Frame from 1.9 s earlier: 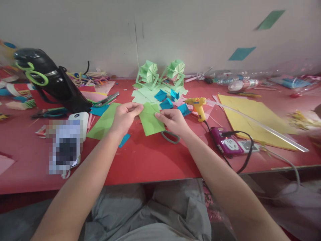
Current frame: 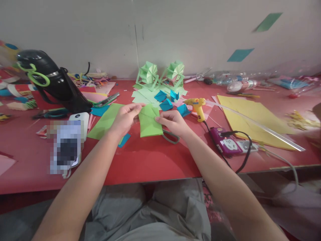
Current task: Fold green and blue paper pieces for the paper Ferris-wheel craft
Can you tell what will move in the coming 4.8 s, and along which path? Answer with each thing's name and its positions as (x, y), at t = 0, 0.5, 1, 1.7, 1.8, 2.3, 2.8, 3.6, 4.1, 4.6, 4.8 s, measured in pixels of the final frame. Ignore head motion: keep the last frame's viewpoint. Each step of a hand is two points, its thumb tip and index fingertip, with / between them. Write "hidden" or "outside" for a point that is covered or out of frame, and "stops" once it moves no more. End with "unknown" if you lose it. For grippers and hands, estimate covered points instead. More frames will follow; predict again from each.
small creased lime-green origami paper: (150, 120) (150, 119) (149, 119) (154, 120) (154, 118) (154, 116) (153, 116) (150, 113) (151, 112) (150, 114) (150, 115)
left hand: (144, 105)/(146, 106) (144, 104)/(146, 106) (148, 110)/(144, 107) (151, 119)/(148, 111) (148, 117)/(147, 110) (148, 119)/(146, 108) (148, 119)/(145, 107) (148, 117)/(147, 112) (151, 115)/(150, 115) (149, 114)/(149, 114) (148, 116)/(149, 114)
right hand: (154, 119)/(166, 126) (154, 117)/(164, 124) (153, 118)/(161, 123) (157, 116)/(157, 104) (157, 115)/(158, 104) (161, 111)/(164, 106) (162, 112)/(165, 110) (151, 122)/(149, 114) (155, 119)/(149, 115) (155, 121)/(147, 119) (155, 121)/(148, 116)

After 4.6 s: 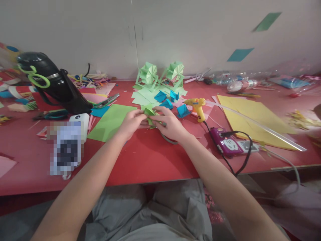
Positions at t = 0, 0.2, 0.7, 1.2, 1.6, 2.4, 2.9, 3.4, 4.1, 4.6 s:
small creased lime-green origami paper: (149, 114) (150, 116) (151, 117) (149, 118) (150, 114) (160, 117) (157, 118) (149, 117) (150, 118) (152, 119)
left hand: (149, 115)/(149, 115) (147, 117)/(149, 114) (148, 120)/(147, 116) (145, 120)/(146, 116) (145, 116)/(148, 109) (152, 120)/(155, 111) (149, 117)/(154, 111) (141, 118)/(145, 111) (146, 120)/(146, 113) (146, 118)/(147, 114)
right hand: (155, 121)/(147, 119) (155, 122)/(148, 117) (154, 120)/(153, 119) (153, 128)/(155, 125) (156, 119)/(160, 110) (162, 119)/(158, 118) (161, 116)/(159, 114) (153, 128)/(150, 112) (155, 123)/(152, 122) (152, 123)/(151, 123)

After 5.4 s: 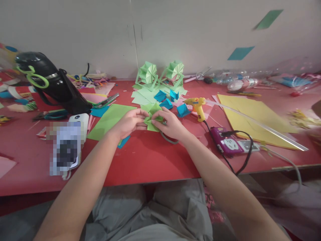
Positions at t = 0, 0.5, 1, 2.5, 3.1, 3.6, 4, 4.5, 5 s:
small creased lime-green origami paper: (153, 117) (153, 117) (154, 118) (149, 112) (155, 111) stops
left hand: (146, 121)/(147, 116) (145, 120)/(147, 115) (152, 122)/(146, 117) (144, 115)/(140, 110) (150, 117)/(146, 111) (150, 117)/(152, 111) (150, 116)/(152, 112) (154, 116)/(149, 118) (149, 116)/(146, 113)
right hand: (152, 121)/(153, 122) (151, 120)/(153, 122) (151, 121)/(153, 122) (154, 115)/(158, 102) (154, 112)/(156, 112) stops

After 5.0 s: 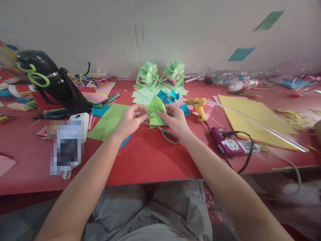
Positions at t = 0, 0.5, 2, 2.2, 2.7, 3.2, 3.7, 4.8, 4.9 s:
left hand: (150, 116)/(147, 113) (154, 115)/(148, 115) (146, 112)/(146, 106) (145, 111)/(144, 106) (144, 111)/(142, 106) (145, 112)/(142, 107) (151, 116)/(149, 115) (148, 113)/(143, 105) (148, 113)/(144, 105)
right hand: (156, 111)/(159, 110) (155, 112)/(157, 111) (157, 111)/(158, 112) (157, 111)/(156, 112) (157, 111)/(160, 118) (160, 109)/(158, 114) (161, 106)/(160, 113) (151, 120)/(151, 118) (153, 117)/(153, 116)

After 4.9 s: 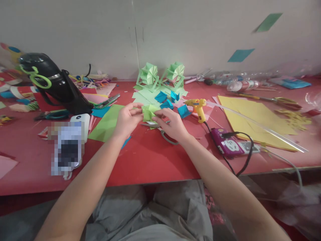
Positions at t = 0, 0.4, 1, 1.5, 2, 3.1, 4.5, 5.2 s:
small creased lime-green origami paper: (150, 112) (154, 115) (153, 117) (154, 118) (154, 118) (151, 109) (156, 117) (153, 116)
left hand: (148, 114)/(144, 106) (152, 117)/(151, 111) (152, 118)/(152, 112) (154, 117)/(154, 112) (155, 116)/(154, 112) (142, 106)/(141, 101) (153, 115)/(150, 111) (148, 111)/(146, 110)
right hand: (153, 118)/(153, 117) (155, 115)/(159, 118) (157, 115)/(159, 120) (155, 116)/(158, 121) (155, 116)/(158, 121) (161, 105)/(159, 105) (159, 112)/(163, 105) (153, 120)/(153, 113)

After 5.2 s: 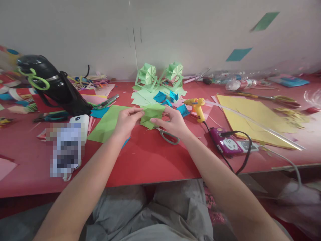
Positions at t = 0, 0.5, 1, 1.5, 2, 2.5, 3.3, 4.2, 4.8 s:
small creased lime-green origami paper: (152, 116) (151, 117) (152, 117) (151, 116) (153, 120) (153, 120) (152, 118) (155, 124) (152, 123)
left hand: (147, 111)/(145, 110) (146, 112)/(147, 108) (144, 108)/(147, 108) (146, 109)/(144, 107) (154, 116)/(152, 114) (155, 116)/(152, 116) (150, 110)/(148, 110) (156, 119)/(155, 119) (153, 115)/(152, 117)
right hand: (151, 120)/(151, 113) (161, 117)/(155, 116) (164, 118)/(157, 115) (157, 111)/(159, 106) (156, 115)/(153, 112) (154, 116)/(154, 111) (158, 108)/(157, 111) (154, 115)/(155, 117) (154, 115)/(154, 116)

